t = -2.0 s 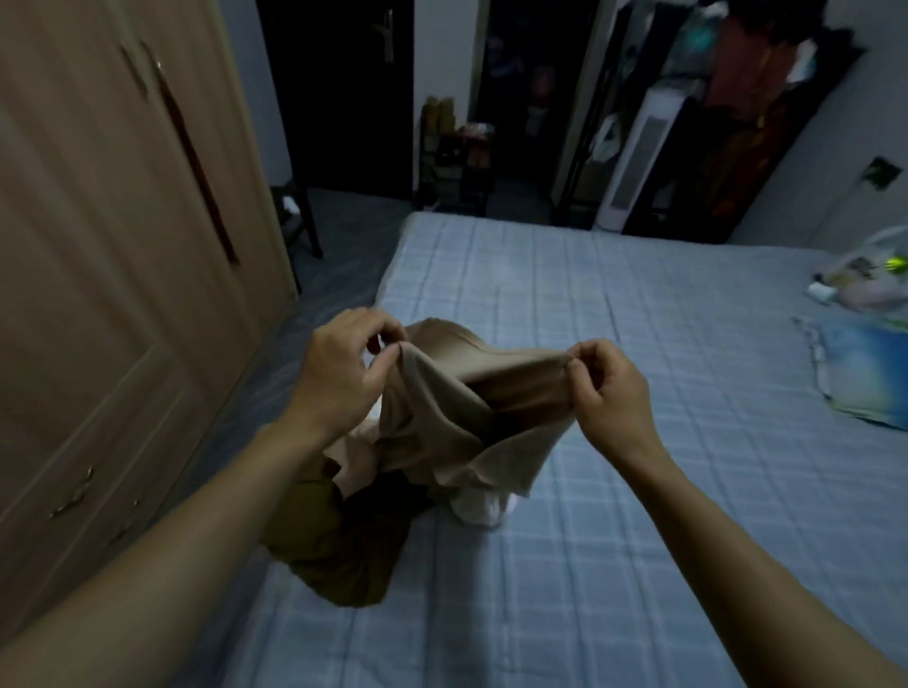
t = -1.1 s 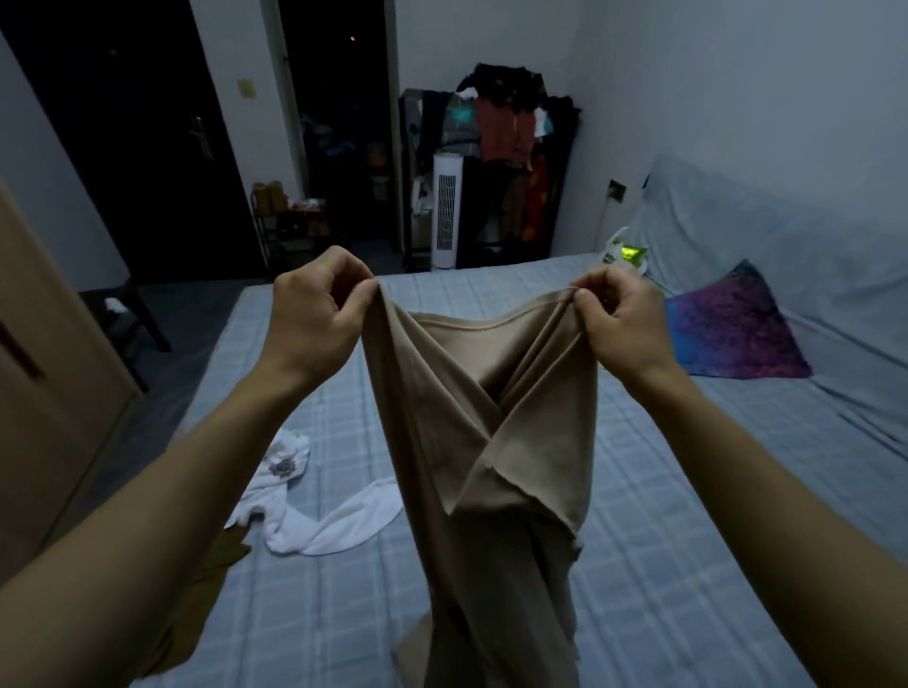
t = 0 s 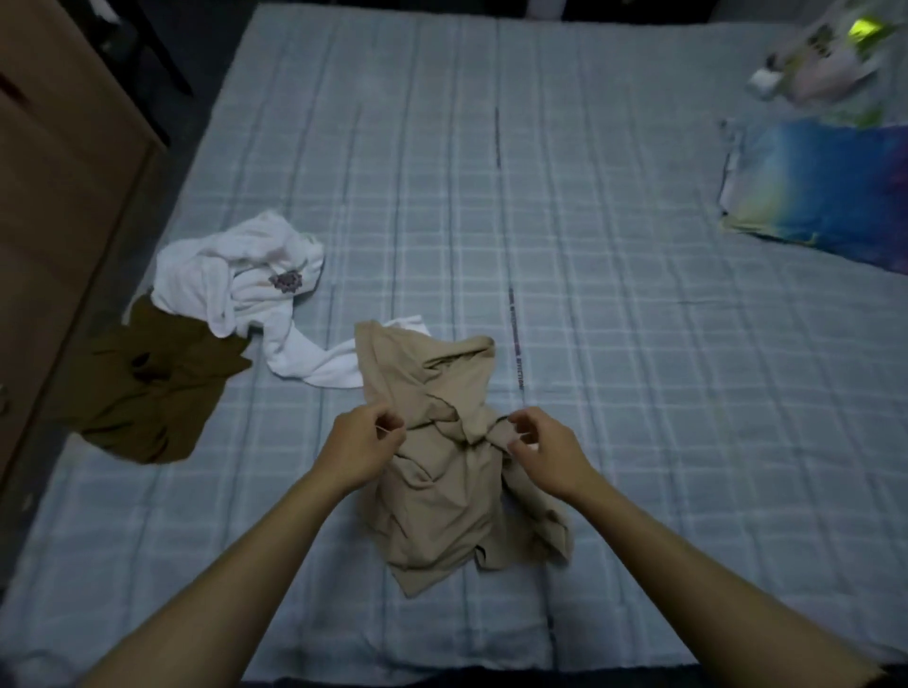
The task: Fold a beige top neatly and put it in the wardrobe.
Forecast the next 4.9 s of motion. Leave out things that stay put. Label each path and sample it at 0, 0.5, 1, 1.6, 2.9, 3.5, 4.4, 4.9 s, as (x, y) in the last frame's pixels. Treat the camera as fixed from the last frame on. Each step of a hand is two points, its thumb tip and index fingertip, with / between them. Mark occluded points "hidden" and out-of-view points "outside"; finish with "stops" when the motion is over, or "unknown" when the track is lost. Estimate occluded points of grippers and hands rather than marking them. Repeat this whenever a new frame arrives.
beige long-sleeved top: (443, 461) (440, 447) (442, 456) (429, 441) (423, 450) (381, 433) (376, 547) outside
left hand: (401, 435)/(400, 430) (446, 543)/(439, 534) (419, 498)/(418, 497) (390, 435)/(389, 414) (418, 381)/(417, 384) (372, 290)/(366, 301) (14, 423)/outside unknown
right hand: (511, 440)/(510, 424) (479, 550)/(469, 531) (476, 519)/(477, 517) (454, 446)/(458, 405) (425, 458)/(445, 411) (370, 395)/(431, 328) (635, 388)/(629, 394) unknown

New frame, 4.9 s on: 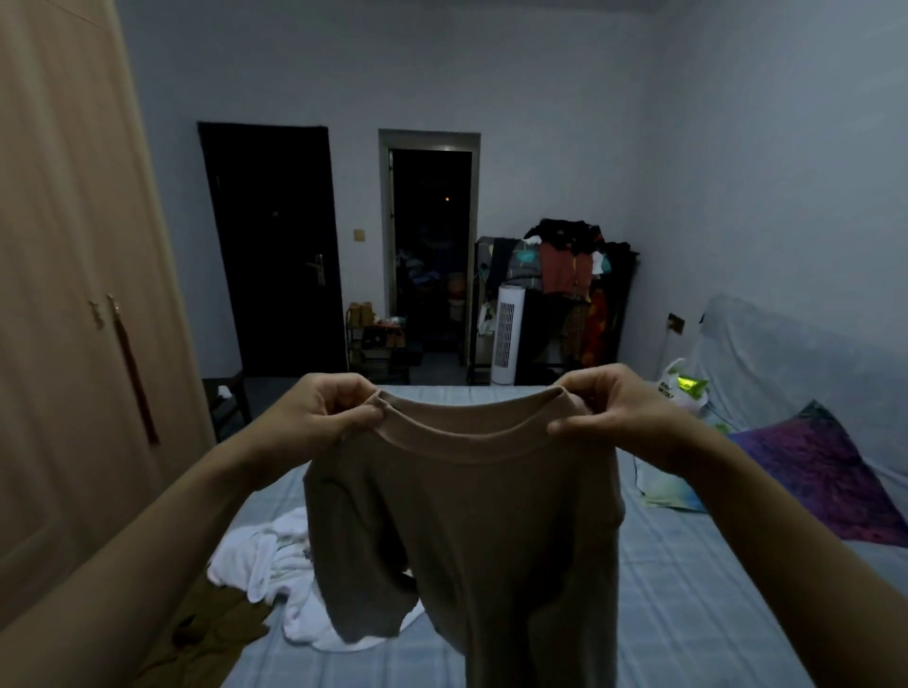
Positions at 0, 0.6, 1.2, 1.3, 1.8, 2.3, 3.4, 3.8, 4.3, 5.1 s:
beige long-sleeved top: (482, 539) (512, 613) (498, 581) (499, 585) (475, 610) (481, 611) (505, 622) (515, 629) (491, 608) (479, 626)
left hand: (382, 411)/(390, 412) (421, 450)/(426, 447) (425, 441)/(419, 445) (443, 439)/(439, 444) (461, 477)/(486, 460) (453, 486)/(447, 462) (450, 447)/(453, 430) (493, 453)/(491, 438) (455, 453)/(460, 434) (429, 481)/(436, 468)
right hand: (553, 427)/(540, 411) (624, 445)/(619, 445) (541, 432)/(545, 453) (519, 430)/(518, 446) (468, 475)/(466, 466) (486, 460)/(472, 452) (571, 484)/(571, 476) (546, 576)/(555, 540) (576, 524)/(579, 524) (599, 554)/(595, 558)

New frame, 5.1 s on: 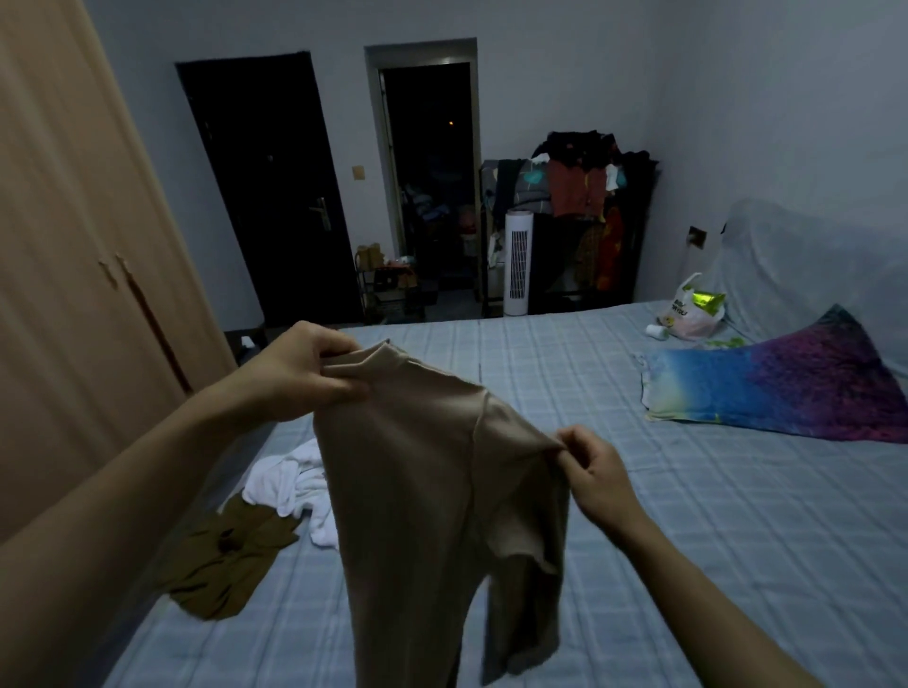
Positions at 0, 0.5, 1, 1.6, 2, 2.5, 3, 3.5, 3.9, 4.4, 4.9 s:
beige long-sleeved top: (426, 511) (471, 515) (449, 484) (463, 418) (465, 619) (463, 657) (460, 669) (453, 651) (435, 646) (419, 641) (421, 616)
left hand: (368, 388)/(374, 376) (379, 394)/(388, 386) (378, 360)/(373, 364) (362, 375)/(372, 373) (371, 635)/(386, 633) outside outside (482, 618)/(490, 629) (528, 610)/(533, 611) (589, 615)/(596, 606) (629, 605)/(623, 590)
right hand: (551, 450)/(548, 454) (582, 489)/(591, 473) (541, 437)/(544, 446) (551, 416)/(548, 408) (567, 643)/(563, 640) outside outside (541, 624)/(546, 613) (597, 621)/(605, 618) (595, 605)/(607, 604) (635, 580)/(660, 585)

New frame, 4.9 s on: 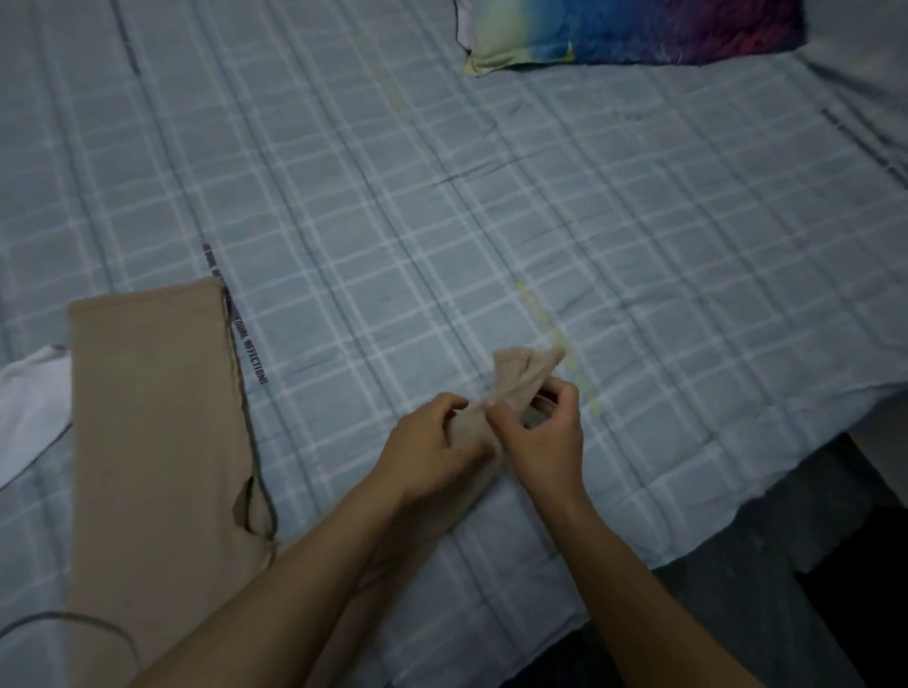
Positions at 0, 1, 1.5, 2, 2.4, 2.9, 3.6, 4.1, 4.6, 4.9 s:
beige long-sleeved top: (177, 504) (175, 422) (164, 468) (174, 491) (193, 478) (244, 498) (244, 498) (244, 498) (238, 513) (203, 508)
left hand: (487, 441)/(472, 404) (533, 376)/(533, 378) (475, 370)/(475, 363) (544, 411)/(546, 399) (349, 303)/(382, 292) outside/(21, 392) (163, 614)/(174, 562) outside outside outside
right hand: (493, 398)/(528, 381) (518, 403)/(532, 373) (548, 384)/(568, 388) (543, 401)/(541, 398) (384, 319)/(374, 278) (89, 378)/(110, 362) (183, 591)/(204, 518) outside outside outside

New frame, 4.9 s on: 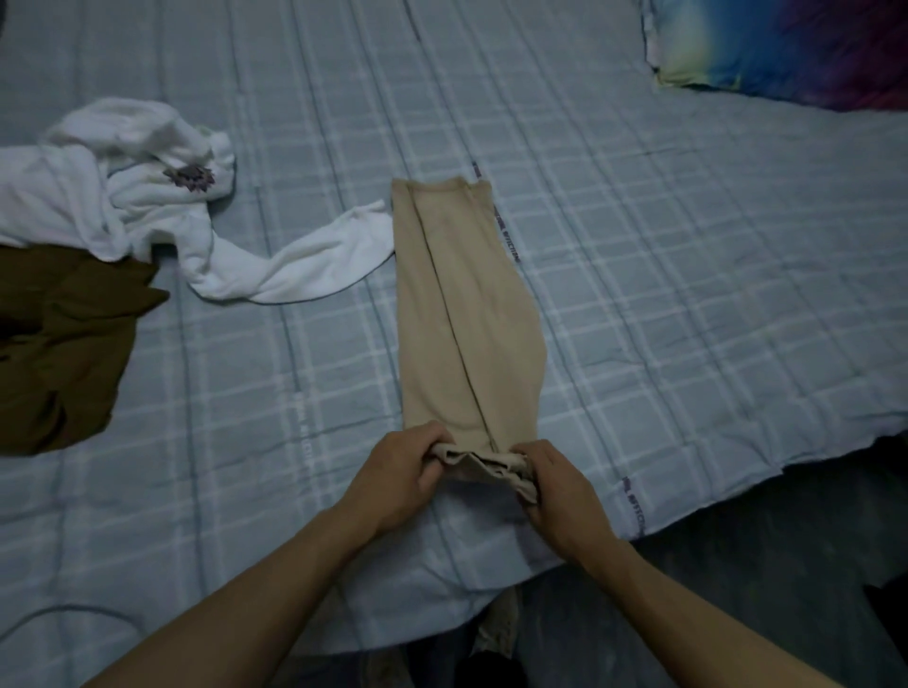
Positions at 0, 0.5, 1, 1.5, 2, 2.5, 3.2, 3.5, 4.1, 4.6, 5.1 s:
beige long-sleeved top: (468, 340) (471, 287) (453, 256) (453, 256) (453, 256) (454, 249) (459, 267) stops
left hand: (439, 459)/(449, 456) (444, 261)/(450, 256) (416, 157)/(401, 153) (427, 248)/(415, 221) (433, 282)/(423, 257) (423, 309)/(428, 294) (414, 242)/(414, 233) (395, 230)/(390, 215) (431, 278)/(426, 244) (418, 317)/(412, 300) (407, 291)/(404, 295)
right hand: (514, 487)/(509, 459) (539, 287)/(539, 265) (498, 164)/(510, 153) (456, 259)/(461, 224) (473, 292)/(470, 257) (507, 323)/(495, 287) (509, 256)/(508, 231) (500, 234)/(504, 210) (474, 262)/(470, 235) (495, 319)/(499, 293) (493, 309)/(497, 282)

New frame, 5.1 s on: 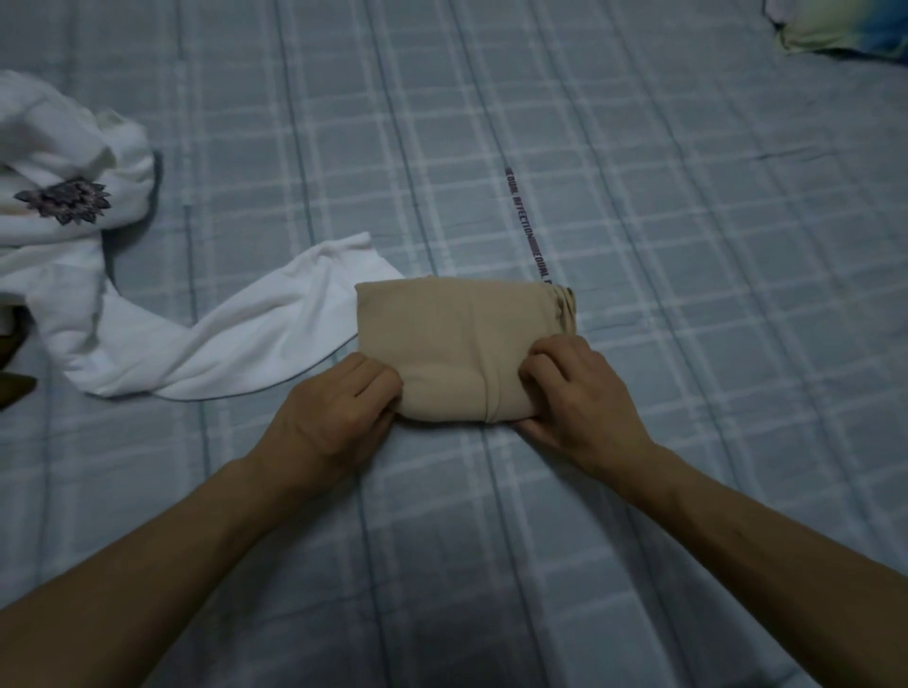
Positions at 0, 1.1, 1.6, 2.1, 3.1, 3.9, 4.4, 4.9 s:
left hand: (387, 398)/(384, 401) (348, 391)/(367, 393) (452, 364)/(444, 304) (457, 390)/(447, 322) unknown
right hand: (522, 415)/(532, 376) (561, 374)/(544, 366) (479, 355)/(489, 298) (468, 398)/(481, 314) unknown

